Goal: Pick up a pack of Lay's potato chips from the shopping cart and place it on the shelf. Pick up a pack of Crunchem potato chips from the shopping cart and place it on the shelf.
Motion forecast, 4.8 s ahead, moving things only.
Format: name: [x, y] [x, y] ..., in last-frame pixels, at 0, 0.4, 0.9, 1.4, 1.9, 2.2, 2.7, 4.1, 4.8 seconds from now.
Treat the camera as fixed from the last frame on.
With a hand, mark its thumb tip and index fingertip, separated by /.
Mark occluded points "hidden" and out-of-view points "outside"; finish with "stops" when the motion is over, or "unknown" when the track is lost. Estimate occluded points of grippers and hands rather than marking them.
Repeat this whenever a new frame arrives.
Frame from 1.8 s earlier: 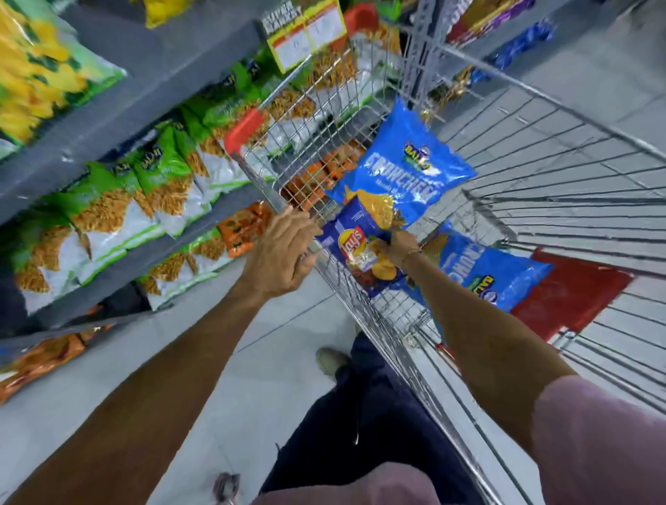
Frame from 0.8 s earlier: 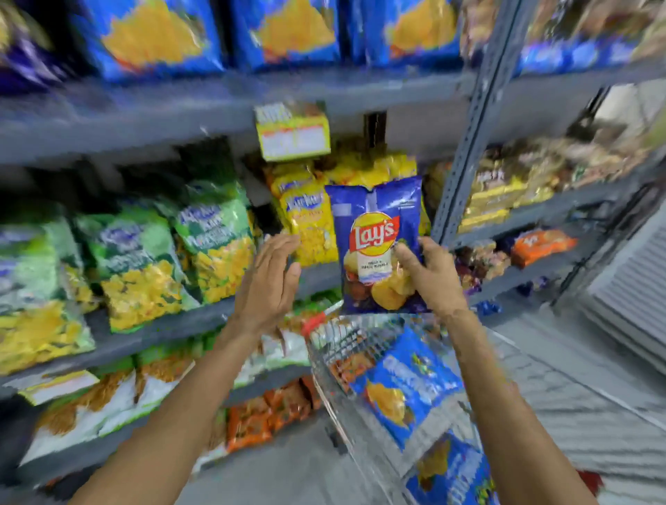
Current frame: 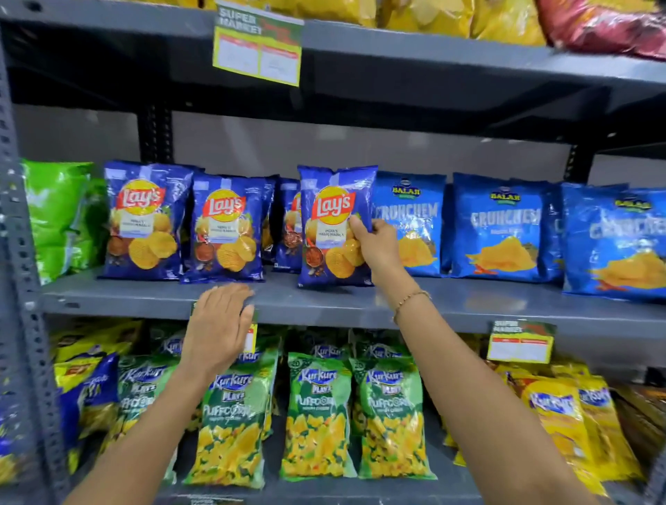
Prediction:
dark blue Lay's chips pack: [335, 226] [322, 234] [328, 237] stops
blue Balaji Crunchem chips pack: hidden hidden hidden outside outside outside outside [430, 228] hidden
left hand: [251, 301]/[248, 296] [249, 304]/[248, 296] [382, 336]/[386, 338] outside outside outside outside [418, 247]/[397, 226] outside
right hand: [352, 217]/[353, 231] [339, 226]/[337, 244] [439, 341]/[430, 342] outside outside outside outside [505, 243]/[500, 237] outside

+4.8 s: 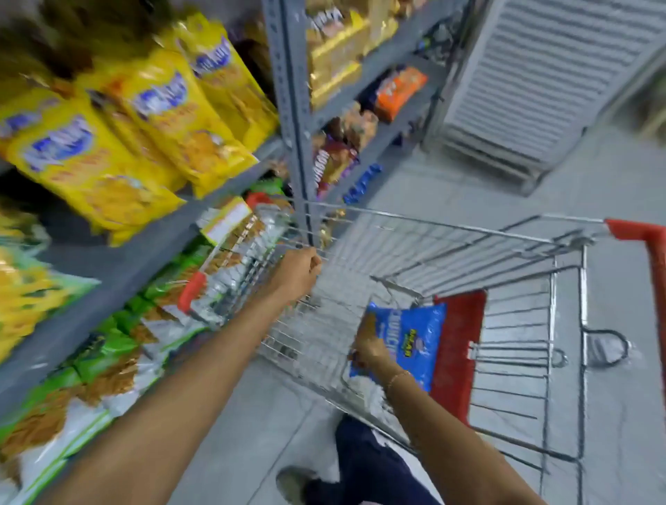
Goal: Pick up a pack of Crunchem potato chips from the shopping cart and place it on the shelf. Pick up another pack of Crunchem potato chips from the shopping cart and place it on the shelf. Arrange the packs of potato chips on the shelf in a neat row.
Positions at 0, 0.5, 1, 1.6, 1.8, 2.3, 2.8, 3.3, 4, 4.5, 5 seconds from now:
blue Balaji Crunchem chips pack: [401, 342] [400, 356] [372, 317] [237, 159] outside hidden outside outside stops
left hand: [317, 266]/[315, 268] [386, 312]/[393, 299] [350, 302]/[347, 295] [175, 203]/[170, 203] outside unknown

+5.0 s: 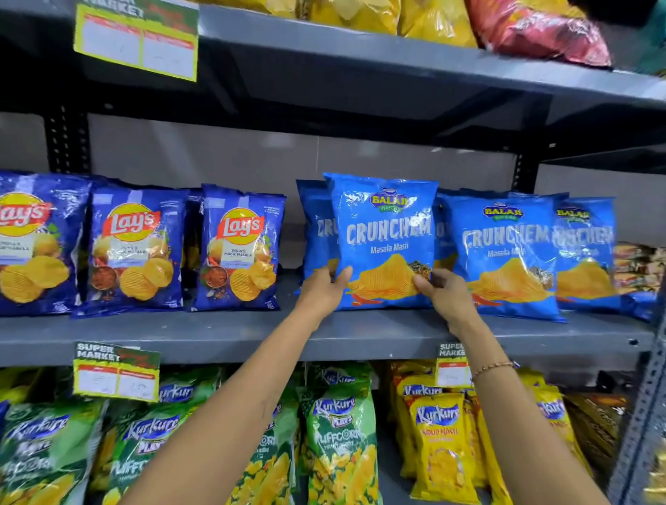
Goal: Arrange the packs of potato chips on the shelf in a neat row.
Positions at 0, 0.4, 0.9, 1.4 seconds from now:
blue Balaji Crunchem chips pack: [383, 242] [358, 240] stops
left hand: [350, 266]/[339, 276] [322, 264]/[313, 287] [389, 268]/[383, 268] [486, 277]/[466, 279]
right hand: [412, 277]/[421, 284] [389, 275]/[404, 269] [482, 261]/[482, 257] [535, 278]/[542, 280]

